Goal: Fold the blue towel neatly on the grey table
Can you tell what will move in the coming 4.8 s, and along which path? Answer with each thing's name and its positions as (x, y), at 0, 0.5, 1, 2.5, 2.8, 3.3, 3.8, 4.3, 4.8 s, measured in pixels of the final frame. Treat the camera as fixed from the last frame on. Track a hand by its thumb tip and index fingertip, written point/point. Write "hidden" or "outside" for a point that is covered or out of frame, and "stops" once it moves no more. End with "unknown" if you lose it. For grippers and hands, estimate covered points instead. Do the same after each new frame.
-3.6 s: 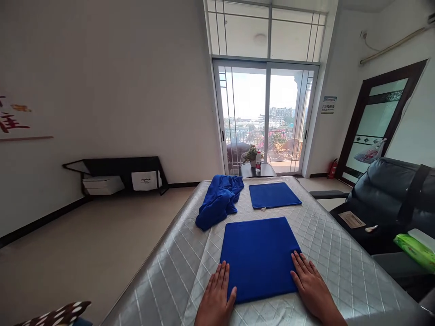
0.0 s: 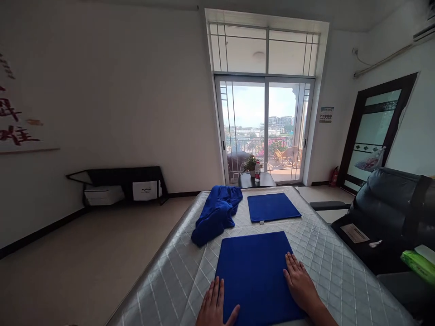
left hand: (237, 305)/(222, 280) (287, 277)/(281, 258) (247, 271)/(237, 257) (242, 267)/(237, 253) (284, 252)/(279, 241) (247, 248)/(238, 239) (235, 248)/(226, 241) stops
right hand: (285, 271)/(286, 257) (287, 273)/(286, 258) (287, 272)/(285, 256) (280, 247)/(281, 237) (281, 249)/(281, 238) unknown

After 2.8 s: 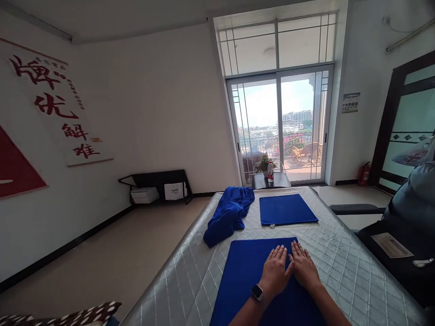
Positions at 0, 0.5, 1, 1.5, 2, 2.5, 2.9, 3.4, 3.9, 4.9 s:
left hand: (292, 263)/(287, 250) (252, 254)/(245, 244) (240, 253)/(233, 244) (240, 253)/(232, 244) (242, 255)/(234, 245) (275, 249)/(268, 240) (283, 249)/(279, 240) (244, 248)/(237, 240) stops

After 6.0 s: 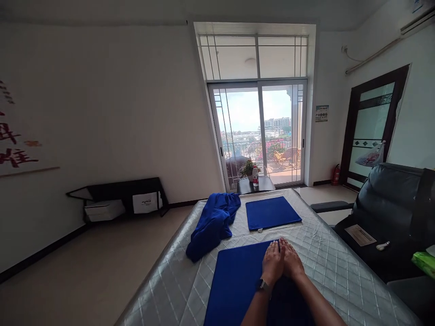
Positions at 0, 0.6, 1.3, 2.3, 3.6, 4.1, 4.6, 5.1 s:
left hand: (284, 248)/(278, 242) (246, 255)/(240, 246) (237, 258)/(229, 249) (288, 264)/(282, 252) (236, 275)/(226, 262) (242, 276)/(233, 262) (289, 285)/(283, 266) (233, 296)/(225, 279)
right hand: (281, 256)/(279, 241) (277, 252)/(280, 240) (276, 253)/(279, 241) (284, 267)/(280, 251) (281, 278)/(284, 262) (282, 279)/(285, 262) (284, 284)/(282, 265) (283, 281)/(285, 263)

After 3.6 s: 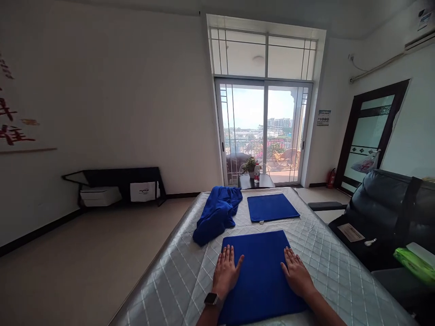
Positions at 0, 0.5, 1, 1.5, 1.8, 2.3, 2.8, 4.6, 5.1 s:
left hand: (242, 258)/(232, 248) (247, 259)/(238, 248) (289, 268)/(284, 252) (240, 275)/(231, 261) (240, 275)/(230, 261) (242, 276)/(234, 261) (297, 290)/(289, 272) unknown
right hand: (282, 263)/(284, 249) (283, 263)/(285, 250) (285, 267)/(282, 253) (284, 264)/(285, 251) (287, 268)/(286, 254) (289, 289)/(291, 271) (292, 292)/(288, 273) (285, 263)/(284, 250) (286, 264)/(283, 251)

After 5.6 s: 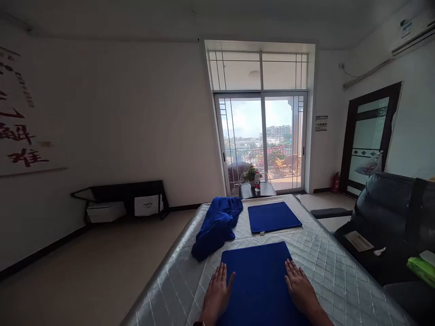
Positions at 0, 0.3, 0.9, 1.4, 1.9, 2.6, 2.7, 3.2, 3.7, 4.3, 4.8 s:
left hand: (232, 281)/(233, 265) (234, 277)/(227, 265) (234, 277)/(225, 266) (280, 268)/(274, 255) (278, 256)/(274, 246) (240, 258)/(231, 250) (239, 259)/(230, 250) (239, 257)/(230, 248) (240, 259)/(231, 252) (279, 262)/(272, 251) (235, 264)/(225, 255)
right hand: (287, 277)/(285, 263) (284, 273)/(282, 260) (279, 254)/(281, 243) stops

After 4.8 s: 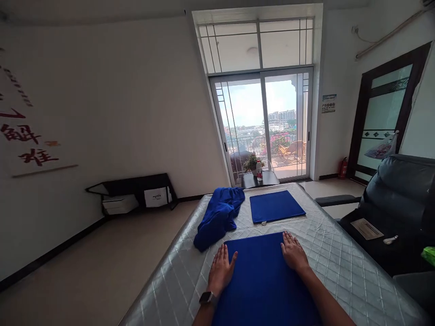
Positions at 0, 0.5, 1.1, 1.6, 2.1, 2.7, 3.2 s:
left hand: (236, 255)/(226, 246) (235, 255)/(225, 247) (289, 265)/(283, 250) (244, 272)/(236, 258) (234, 276)/(226, 262) (295, 289)/(288, 266) (251, 291)/(243, 271)
right hand: (283, 246)/(284, 234) (286, 255)/(286, 242) (289, 266)/(289, 250) (288, 265)/(289, 250) (292, 277)/(292, 259) (297, 290)/(293, 269) (296, 288)/(294, 268)

